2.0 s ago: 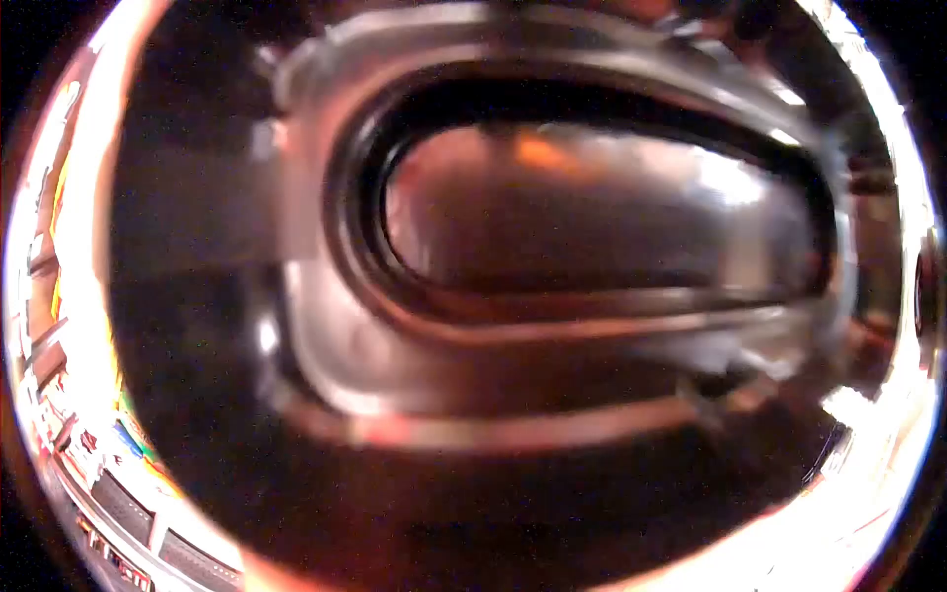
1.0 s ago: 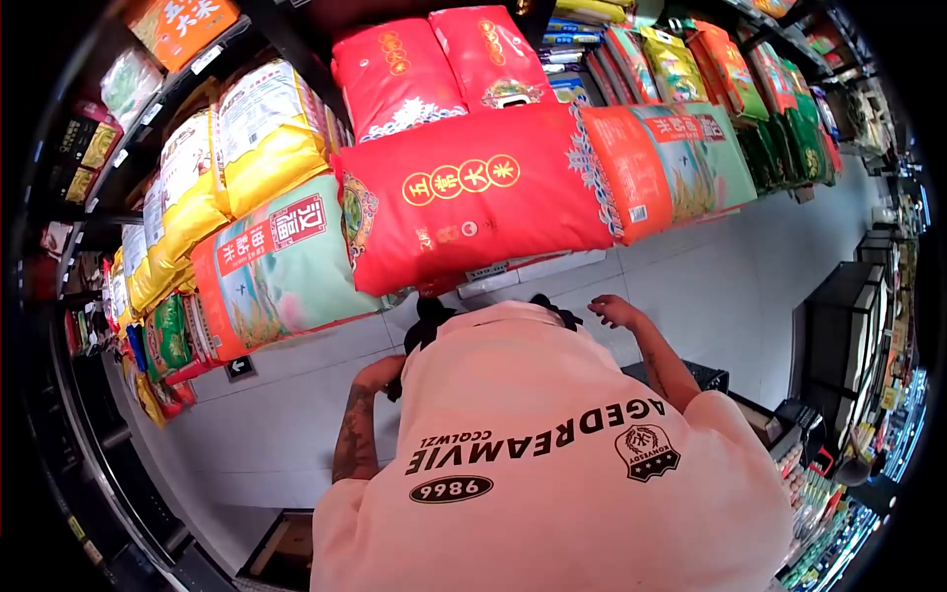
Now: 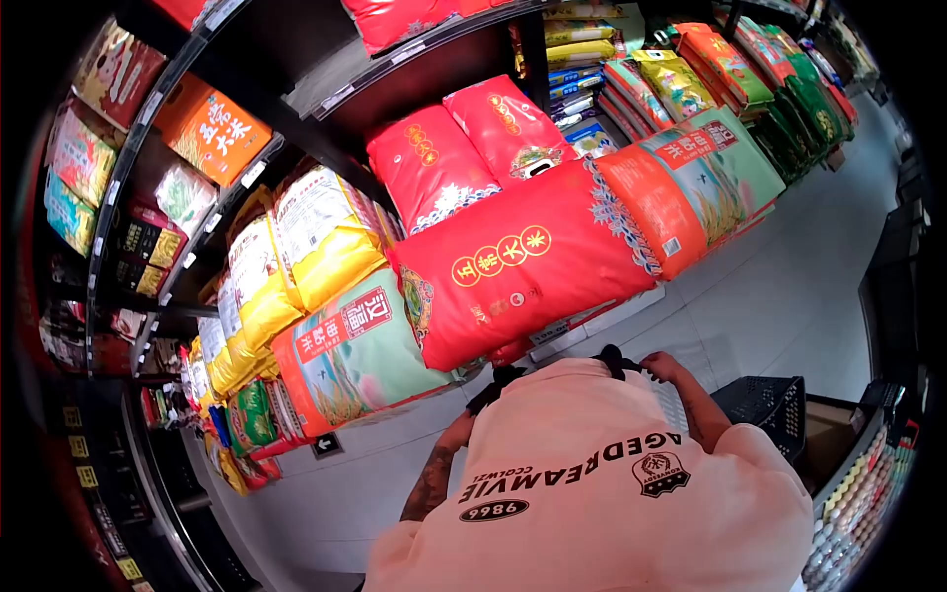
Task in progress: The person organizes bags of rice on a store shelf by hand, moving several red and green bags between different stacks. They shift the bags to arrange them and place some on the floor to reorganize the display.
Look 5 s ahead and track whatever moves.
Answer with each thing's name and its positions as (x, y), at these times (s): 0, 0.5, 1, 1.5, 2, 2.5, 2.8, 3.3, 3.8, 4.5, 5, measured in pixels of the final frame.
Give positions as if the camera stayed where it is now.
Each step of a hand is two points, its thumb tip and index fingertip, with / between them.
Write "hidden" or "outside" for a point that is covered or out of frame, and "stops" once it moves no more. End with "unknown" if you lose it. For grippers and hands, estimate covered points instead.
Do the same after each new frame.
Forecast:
left hand: (486, 416)/(484, 408) (483, 413)/(486, 400) (487, 403)/(485, 401) (486, 406)/(478, 391) (475, 417)/(469, 400) (479, 396)/(474, 390) (470, 393)/(462, 393) (478, 406)/(478, 398) (472, 413)/(475, 406) (455, 350)/(430, 332) (172, 509)/(122, 426)
right hand: (640, 364)/(643, 367) (637, 359)/(640, 363) (636, 354)/(640, 361) (628, 347)/(633, 353) (621, 344)/(627, 347) (615, 334)/(624, 338) (620, 337)/(629, 341) (613, 328)/(621, 331) (623, 312)/(626, 304) (595, 305)/(606, 267) (593, 307)/(605, 267)

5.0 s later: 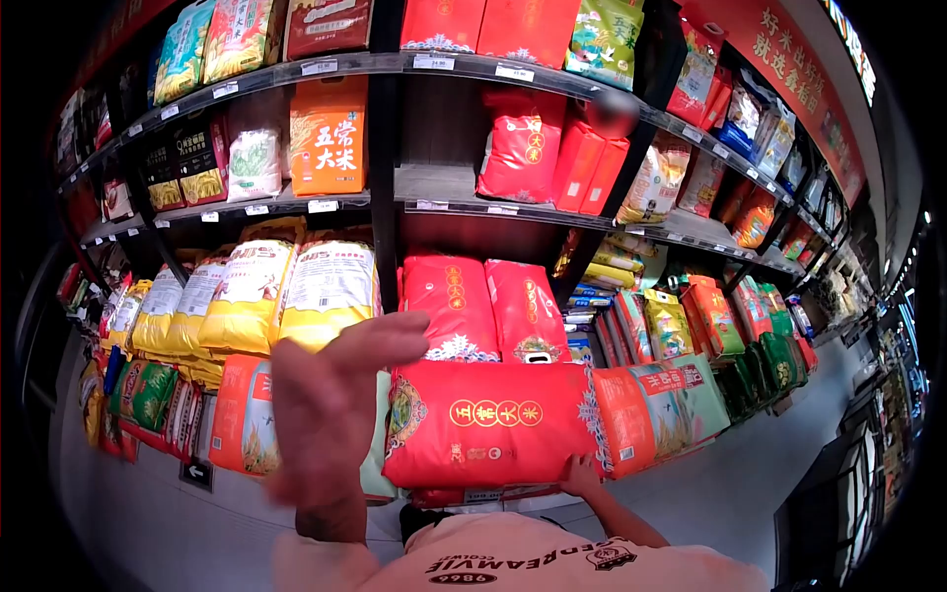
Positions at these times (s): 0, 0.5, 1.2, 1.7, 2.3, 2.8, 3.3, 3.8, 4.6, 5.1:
right hand: (558, 483)/(578, 455) (557, 486)/(578, 453) (556, 488)/(579, 453) (560, 489)/(581, 455) (579, 491)/(592, 465) (604, 544)/(606, 543) (626, 538)/(626, 537) (593, 474)/(611, 448) (564, 468)/(605, 442) (571, 472)/(609, 437)

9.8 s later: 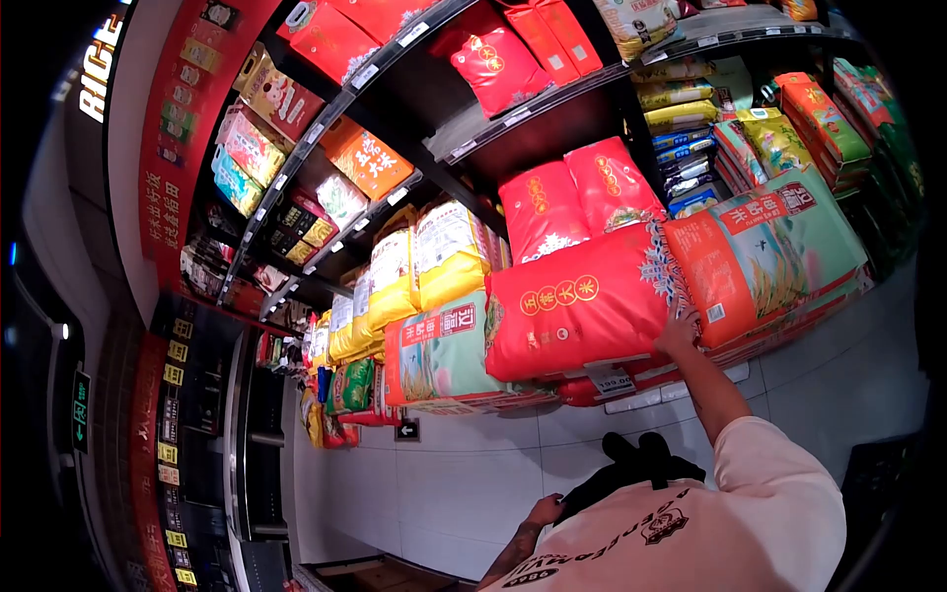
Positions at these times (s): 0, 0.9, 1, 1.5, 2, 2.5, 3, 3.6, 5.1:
left hand: (566, 503)/(562, 495) (556, 496)/(551, 494) (551, 495)/(547, 490) (480, 509)/(480, 509) (470, 533)/(475, 539) (444, 511)/(450, 515) (399, 434)/(402, 436) (393, 422)/(395, 422) (398, 380)/(400, 368)
right hand: (658, 340)/(680, 295) (658, 342)/(675, 296) (659, 341)/(676, 297) (583, 374)/(605, 336) (554, 324)/(585, 316) (518, 328)/(543, 329) (539, 323)/(558, 324) (527, 317)/(544, 326) (499, 463)/(508, 472)

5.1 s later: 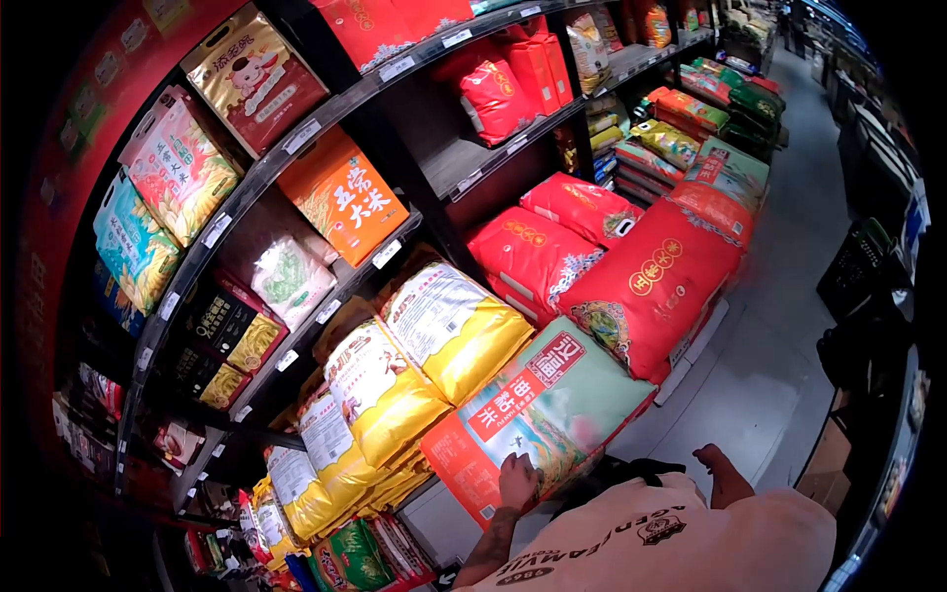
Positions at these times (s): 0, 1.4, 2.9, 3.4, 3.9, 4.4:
left hand: (534, 470)/(526, 455) (632, 396)/(610, 381) (739, 220)/(730, 206) (744, 186)/(728, 182) (761, 157)/(744, 147) (754, 159)/(737, 152)
right hand: (693, 454)/(701, 457) (802, 409)/(800, 415) (830, 297)/(829, 303) (832, 230)/(831, 235) (839, 233)/(840, 239) (824, 188)/(825, 194)

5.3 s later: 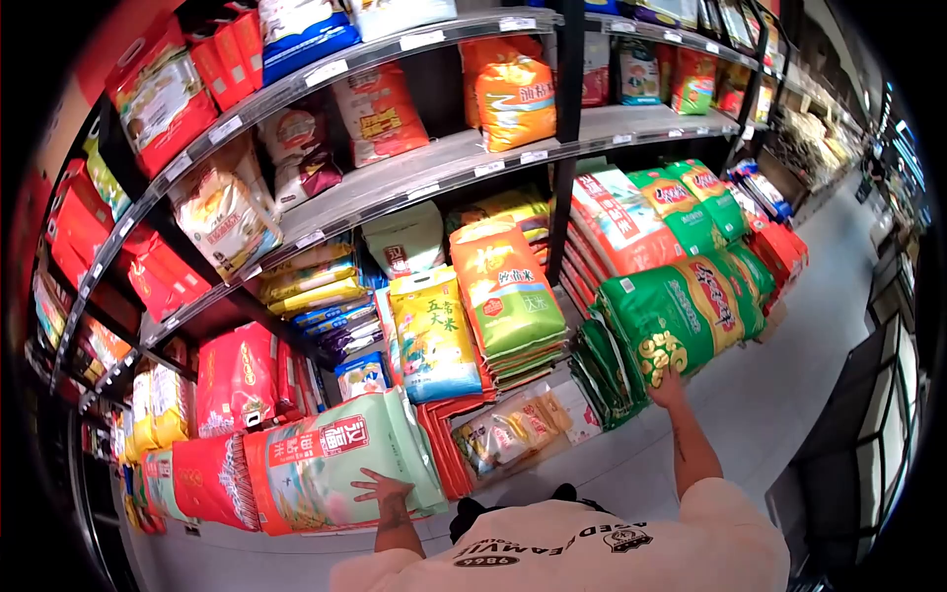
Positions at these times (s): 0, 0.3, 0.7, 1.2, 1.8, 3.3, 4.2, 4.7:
left hand: (413, 483)/(360, 471) (411, 475)/(357, 469) (409, 481)/(354, 468) (397, 478)/(355, 467) (395, 499)/(362, 475) (394, 497)/(359, 469) (400, 472)/(357, 473) (392, 508)/(363, 483)

